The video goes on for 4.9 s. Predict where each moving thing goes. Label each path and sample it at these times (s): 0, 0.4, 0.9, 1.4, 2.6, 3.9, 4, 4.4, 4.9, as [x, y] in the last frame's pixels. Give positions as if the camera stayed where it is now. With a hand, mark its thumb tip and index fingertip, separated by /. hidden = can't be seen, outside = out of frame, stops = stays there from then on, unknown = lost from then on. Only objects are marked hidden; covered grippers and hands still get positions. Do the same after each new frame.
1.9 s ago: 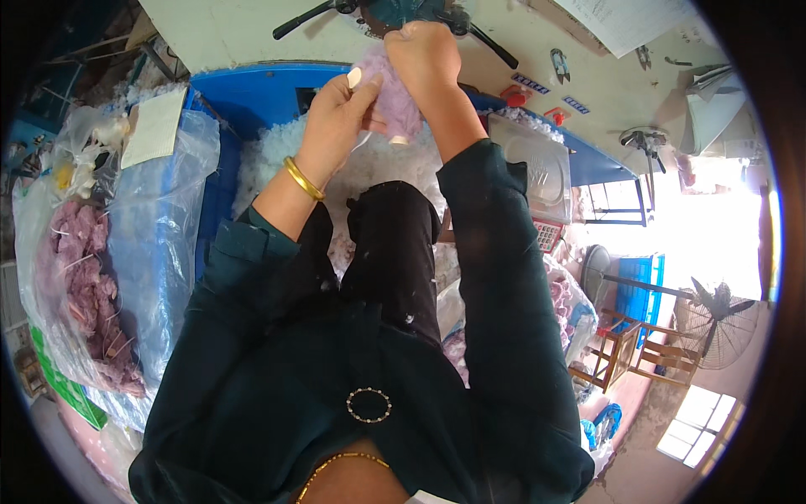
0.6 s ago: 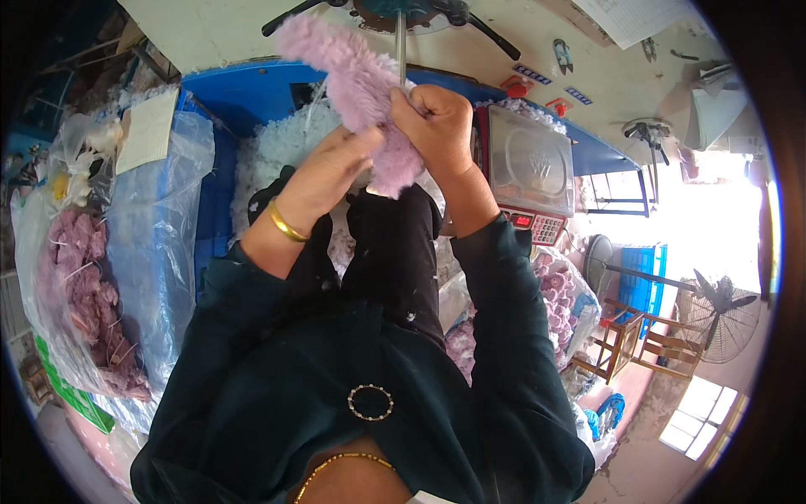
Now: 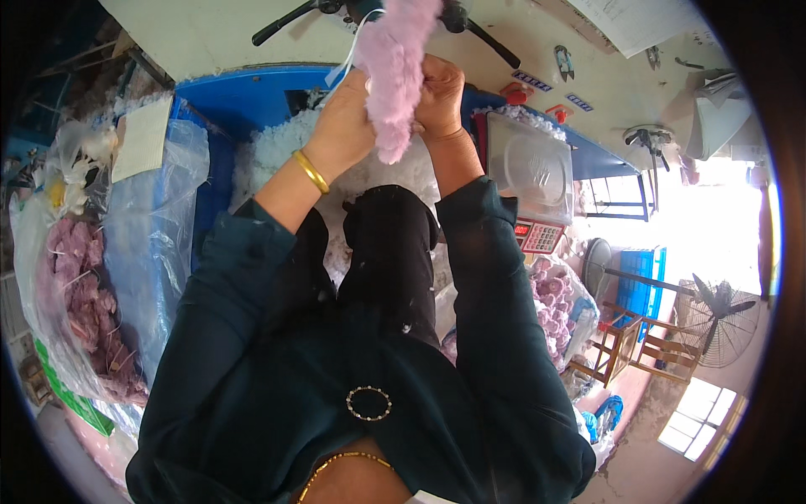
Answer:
pink plush bunny: [393, 78] [356, 90] [395, 128] [371, 112] [371, 106] [390, 62] [403, 67] [395, 84] [419, 159]
left hand: [398, 120]/[388, 72] [382, 150]/[381, 130] [394, 126]/[390, 114] [398, 133]/[407, 128] [372, 138]/[376, 114] [394, 143]/[390, 104] [410, 135]/[400, 109] [390, 141]/[382, 132] [366, 259]/[373, 222]
right hand: [396, 73]/[405, 83] [391, 81]/[406, 100] [421, 103]/[424, 112] [373, 145]/[396, 83] [356, 138]/[406, 94] [387, 54]/[384, 44] [397, 63]/[395, 52] [380, 87]/[389, 67] [407, 175]/[420, 128]

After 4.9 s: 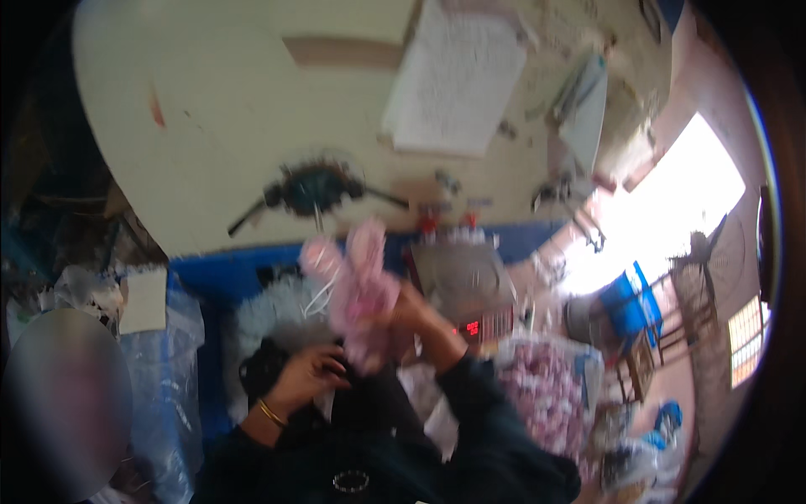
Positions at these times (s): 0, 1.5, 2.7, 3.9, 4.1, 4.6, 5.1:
pink plush bunny: hidden hidden [260, 362] [336, 364] [344, 362] [336, 298] [326, 271]
left hand: [343, 382]/[342, 355] [138, 413]/[118, 404] [235, 392]/[229, 360] [325, 368]/[330, 354] [330, 369]/[333, 353] [308, 285]/[314, 276] [309, 253]/[320, 250]
right hand: [356, 314]/[359, 277] [503, 355]/[506, 347] [280, 326]/[258, 325] [350, 385]/[330, 355] [350, 385]/[339, 368] [349, 299]/[347, 284] [326, 213]/[341, 209]

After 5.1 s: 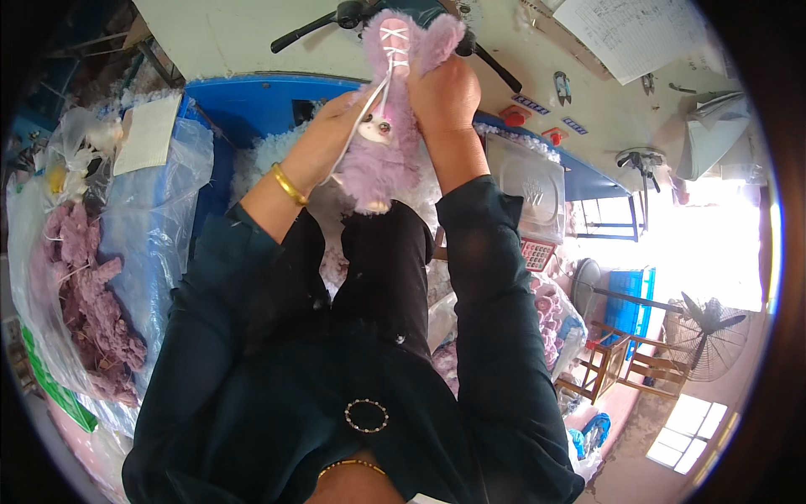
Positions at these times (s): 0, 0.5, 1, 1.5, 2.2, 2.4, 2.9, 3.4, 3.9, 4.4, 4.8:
pink plush bunny: [384, 126] [396, 143] [397, 133] [387, 174] [385, 117] [393, 113] [381, 117] [379, 146] [388, 110] [385, 134] [392, 124]
left hand: [373, 98]/[385, 98] [372, 172]/[370, 145] [398, 168]/[376, 144] [354, 143]/[374, 139] [359, 115]/[372, 126] [409, 170]/[382, 153] [372, 117]/[382, 126] [403, 184]/[393, 171] [394, 103]/[388, 112] [386, 164]/[392, 155] [395, 173]/[397, 142]
right hand: [407, 58]/[426, 60] [402, 136]/[420, 126] [419, 72]/[420, 76] [432, 161]/[399, 152] [393, 96]/[408, 99] [396, 86]/[413, 91] [392, 73]/[403, 83] [395, 111]/[409, 123] [394, 65]/[405, 78] [405, 137]/[419, 153] [410, 130]/[419, 142]

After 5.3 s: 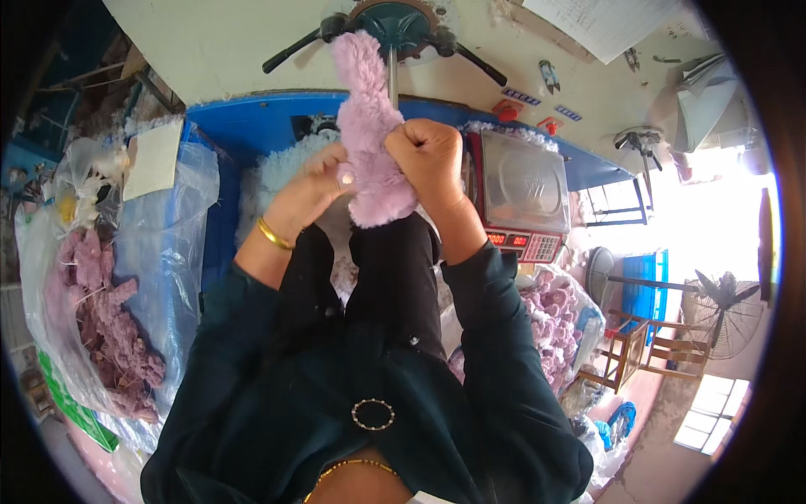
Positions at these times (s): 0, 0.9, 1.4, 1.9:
pink plush bunny: [373, 145] [371, 150] [384, 153] [387, 163]
left hand: [350, 179]/[359, 154] [400, 166]/[397, 139] [405, 177]/[393, 139] [377, 210]/[354, 143]
right hand: [391, 143]/[405, 157] [385, 183]/[391, 123] [379, 183]/[399, 131] [366, 186]/[390, 134]

